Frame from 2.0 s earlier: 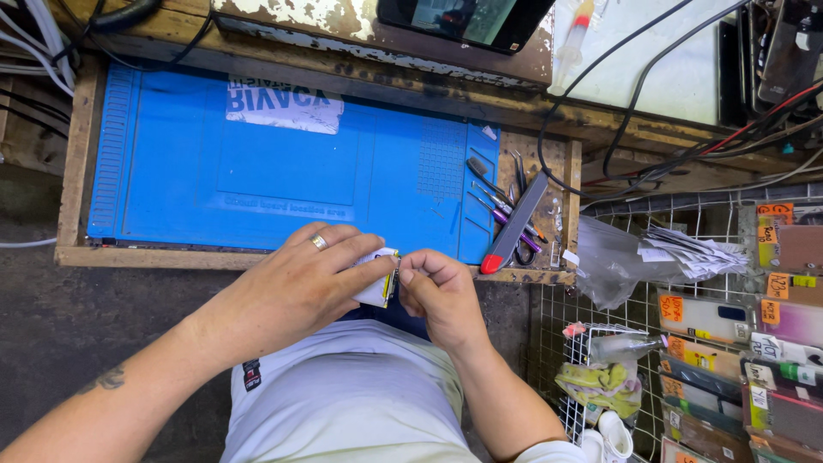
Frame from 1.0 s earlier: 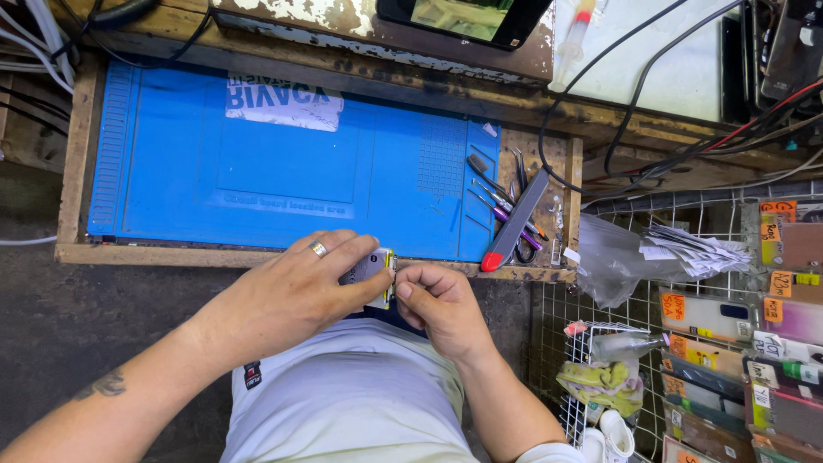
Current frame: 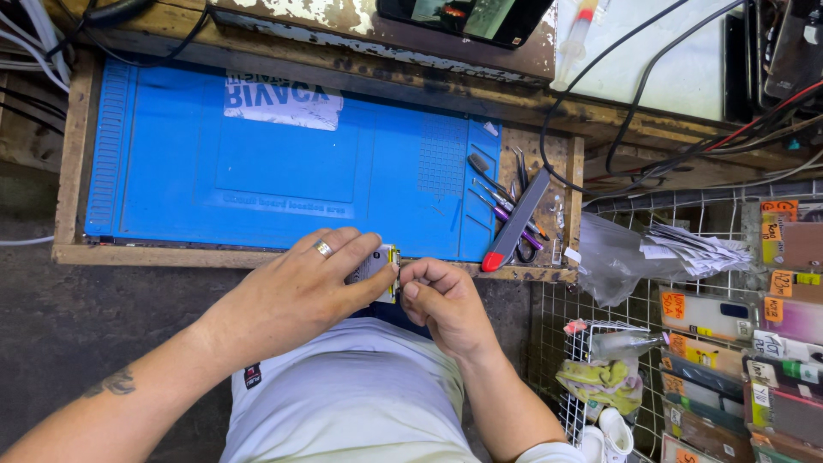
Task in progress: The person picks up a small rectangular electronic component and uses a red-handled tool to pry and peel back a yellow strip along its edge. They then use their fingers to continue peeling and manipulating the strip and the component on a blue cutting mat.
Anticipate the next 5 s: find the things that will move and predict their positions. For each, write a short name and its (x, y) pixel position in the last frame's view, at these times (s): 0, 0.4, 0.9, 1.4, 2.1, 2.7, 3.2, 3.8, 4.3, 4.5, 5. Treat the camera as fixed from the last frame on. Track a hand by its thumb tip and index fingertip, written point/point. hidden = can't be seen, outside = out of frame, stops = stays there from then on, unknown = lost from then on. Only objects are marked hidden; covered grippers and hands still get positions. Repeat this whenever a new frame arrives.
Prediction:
white phone battery with yellow edges: (370, 273) (371, 273) (373, 272) (370, 269) (366, 271) (366, 278) (364, 261) (368, 255) (360, 247) stops
left hand: (352, 299)/(386, 267) (353, 299)/(387, 268) (354, 299)/(388, 267) (351, 297)/(390, 264) (351, 298)/(381, 261) (351, 303)/(382, 257) (347, 279)/(390, 250) (352, 273)/(389, 248) (344, 292)/(373, 253) (346, 287)/(368, 250) (338, 278)/(355, 247)
right hand: (409, 284)/(402, 280) (397, 285)/(398, 283) (394, 286)/(399, 285) (406, 281)/(401, 277) (399, 283)/(397, 284) (393, 288)/(392, 292) (386, 297)/(376, 297) (384, 303)/(366, 297) (404, 293)/(407, 271) (396, 284)/(396, 264) (403, 278)/(400, 266)

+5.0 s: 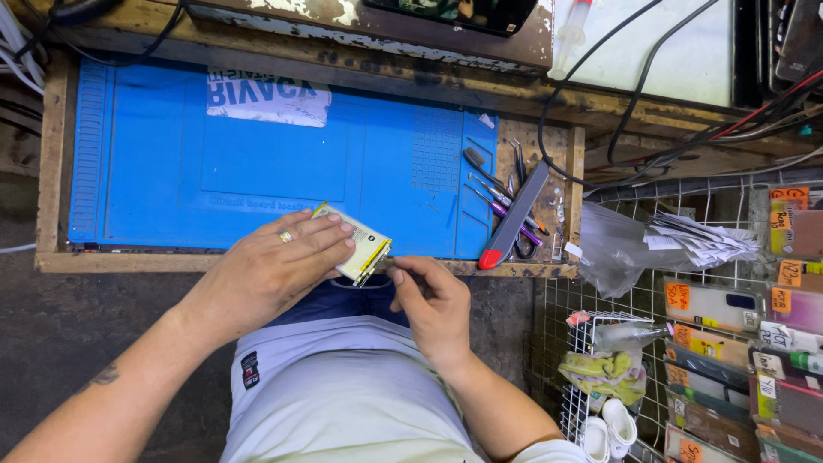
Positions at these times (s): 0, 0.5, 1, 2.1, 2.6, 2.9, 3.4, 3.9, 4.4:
white phone battery with yellow edges: (348, 243) (340, 246) (341, 248) (339, 251) (345, 260) (356, 246) stops
left hand: (331, 276)/(348, 244) (321, 285)/(344, 249) (319, 285)/(346, 251) (307, 280)/(337, 243) (320, 264)/(335, 235) (301, 227)/(308, 199) (278, 200)/(274, 185) (273, 195)/(269, 178) (242, 179)/(235, 166)
right hand: (399, 275)/(396, 262) (392, 261)/(386, 267) (390, 260)/(388, 268) (419, 301)/(407, 292) (417, 299)/(405, 288) (436, 290)/(431, 285) (547, 286)/(538, 286) (609, 246)/(621, 238) (583, 244)/(587, 232)

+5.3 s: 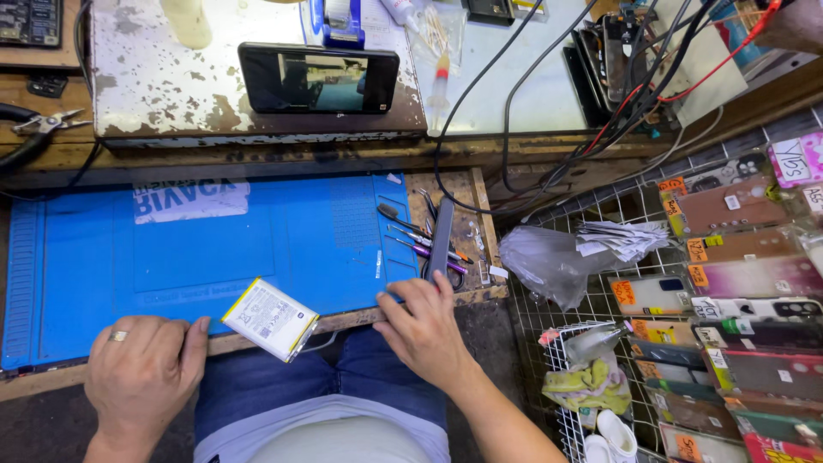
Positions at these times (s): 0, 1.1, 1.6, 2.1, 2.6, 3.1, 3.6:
gray flat file with red tip: (440, 247) (458, 210) (460, 198) (462, 200) (460, 222) stops
wooden drawer lined with blue mat: (239, 257) (239, 257) (239, 257) (239, 257) (242, 268) (251, 303) (260, 330)
left hand: (205, 321)/(182, 341) (200, 318)/(180, 344) (202, 314)/(182, 337) (214, 362)/(191, 334) (205, 372)/(188, 347) (212, 407)/(201, 379) (220, 434)/(208, 408)
right hand: (379, 327)/(379, 298) (442, 252)/(438, 235) (417, 240)/(427, 232) (466, 244)/(483, 232) (483, 258)/(475, 251) (492, 285)/(482, 279) (498, 307)/(487, 300)

